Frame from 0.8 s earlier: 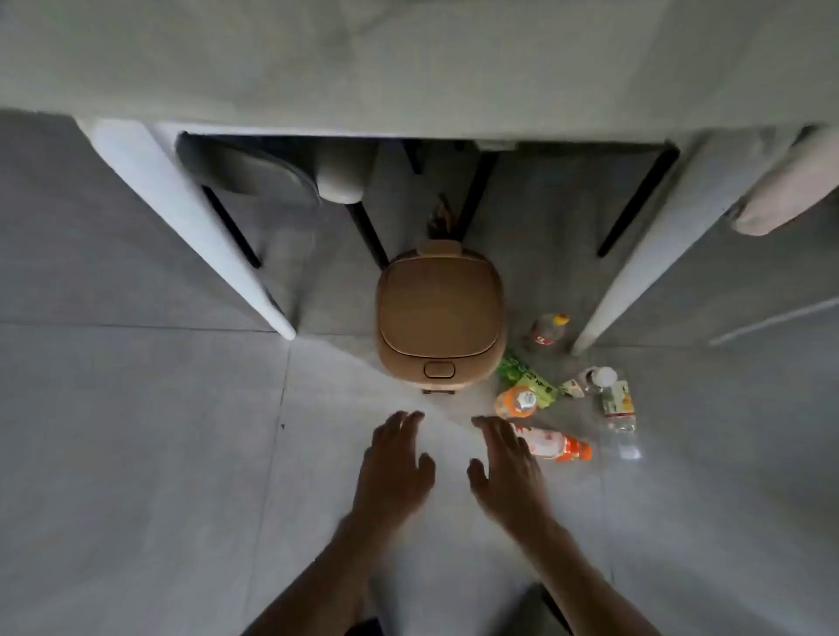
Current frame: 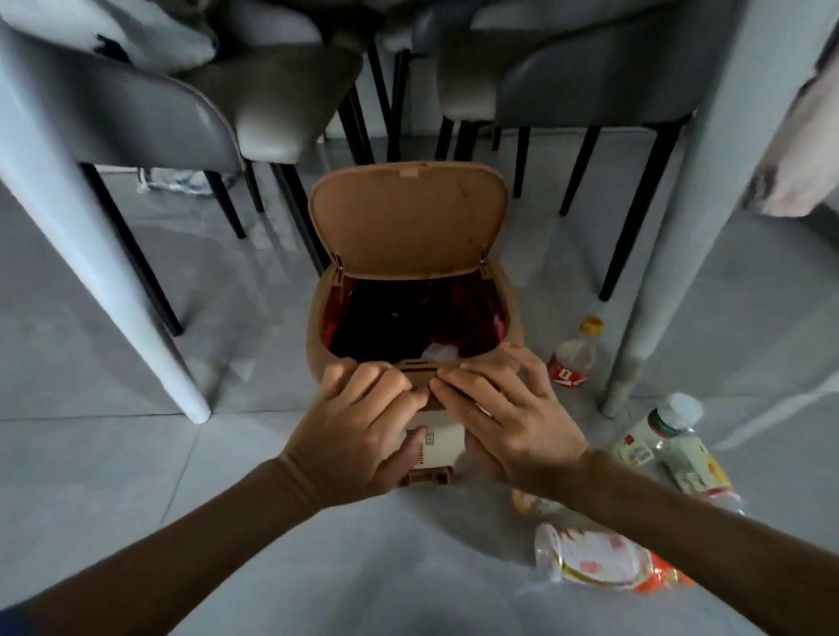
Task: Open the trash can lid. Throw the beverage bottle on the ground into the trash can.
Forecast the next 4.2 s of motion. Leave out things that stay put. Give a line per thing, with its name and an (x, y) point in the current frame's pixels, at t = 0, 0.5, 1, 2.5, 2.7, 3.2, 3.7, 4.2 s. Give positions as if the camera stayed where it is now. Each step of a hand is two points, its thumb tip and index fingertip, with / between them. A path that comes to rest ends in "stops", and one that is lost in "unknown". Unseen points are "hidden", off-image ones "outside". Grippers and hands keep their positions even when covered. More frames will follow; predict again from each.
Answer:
orange-label bottle with white cap: (531, 502) (550, 481) (577, 452) (378, 315) stops
red-orange and white bottle with orange cap: (610, 560) (610, 560) (576, 525) (425, 320) stops
green plastic bottle: (571, 466) (571, 466) (571, 466) (571, 466) (534, 444) (505, 500) (599, 318) (389, 271)
clear tea bottle with white cap and green neck band: (652, 437) (652, 437) (652, 437) (652, 437) (652, 437) (608, 451) (702, 346) (467, 244)
left hand: (417, 424)/(408, 394) (572, 477)/(603, 429) (633, 434)/(619, 410) (616, 419)/(620, 409) (583, 484)/(583, 431) (537, 482)/(511, 425) (642, 343)/(630, 273) (398, 278)/(397, 176)
right hand: (466, 413)/(441, 379) (621, 508)/(614, 464) (620, 570)/(608, 514) (655, 390)/(662, 353) (654, 420)/(651, 386) (612, 424)/(623, 397) (727, 201)/(739, 203) (464, 180)/(500, 145)

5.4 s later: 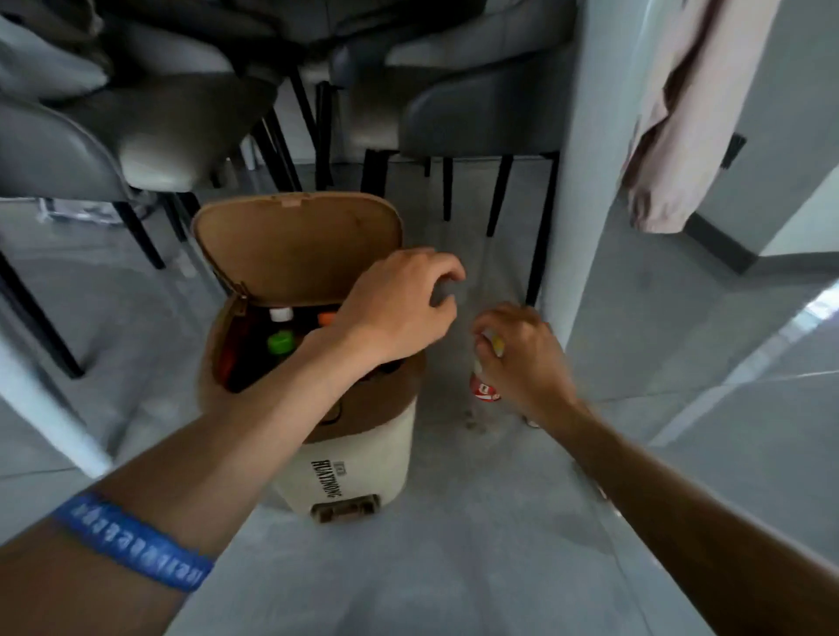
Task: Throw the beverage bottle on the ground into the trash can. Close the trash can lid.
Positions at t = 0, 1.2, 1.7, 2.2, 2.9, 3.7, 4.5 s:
brown trash can lid: (299, 247) (299, 247) (299, 247) (299, 247) (299, 247) (299, 247) (300, 329)
green plastic bottle: (281, 349) (281, 349) (281, 349) (281, 349) (292, 334) (324, 363) hidden
cola bottle with yellow cap and red label: (485, 380) (483, 248) (270, 349) (253, 365) (256, 370) (243, 389) hidden
clear bottle with pale green and yellow label: hidden (580, 344) (283, 289) (332, 368) (344, 361) (344, 361) hidden
left hand: (456, 294)/(466, 277) (503, 195)/(488, 140) (272, 313)/(279, 280) (250, 339)/(251, 324) (257, 366)/(269, 342) (250, 285)/(235, 308) (257, 424)/(251, 395)
right hand: (484, 341)/(477, 340) (584, 323)/(627, 286) (310, 235)/(327, 169) (336, 331)/(337, 312) (282, 297)/(309, 292) (326, 294)/(340, 313) (332, 407)/(347, 390)

